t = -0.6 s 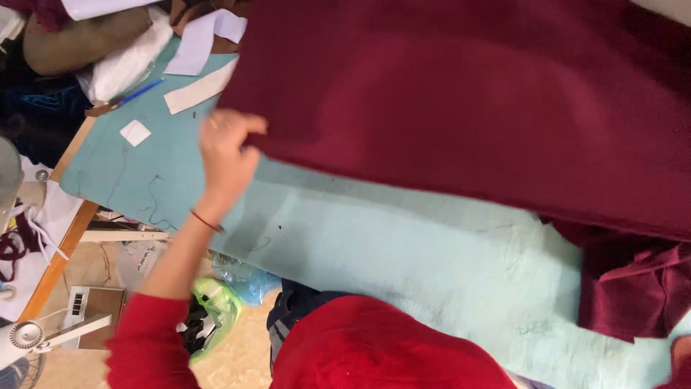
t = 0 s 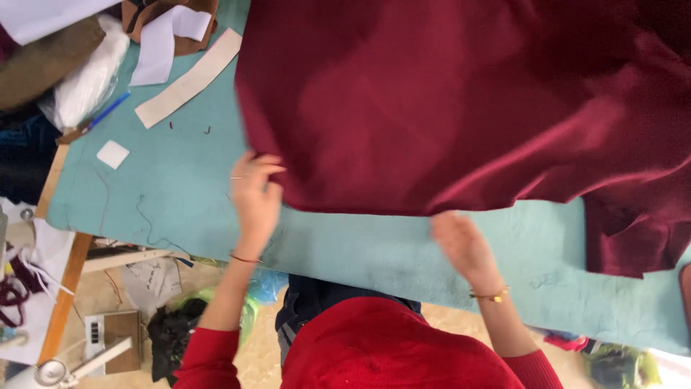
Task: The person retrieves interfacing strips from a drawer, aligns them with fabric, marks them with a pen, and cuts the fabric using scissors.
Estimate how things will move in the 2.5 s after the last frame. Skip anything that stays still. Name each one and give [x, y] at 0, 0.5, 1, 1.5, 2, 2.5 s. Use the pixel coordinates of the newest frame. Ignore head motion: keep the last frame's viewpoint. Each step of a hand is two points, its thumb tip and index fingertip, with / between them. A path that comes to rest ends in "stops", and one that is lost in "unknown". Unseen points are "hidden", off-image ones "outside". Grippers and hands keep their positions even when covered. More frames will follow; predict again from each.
large burgundy fabric: [464, 103] [522, 125] [585, 157] [580, 167] [575, 167] [571, 168]
left hand: [277, 183]/[284, 175] [430, 212]/[459, 164] [414, 160]/[428, 147] [380, 143]/[364, 137] [351, 82]/[355, 85] [267, 64]/[273, 66]
right hand: [467, 216]/[449, 217] [537, 264]/[531, 256] unknown

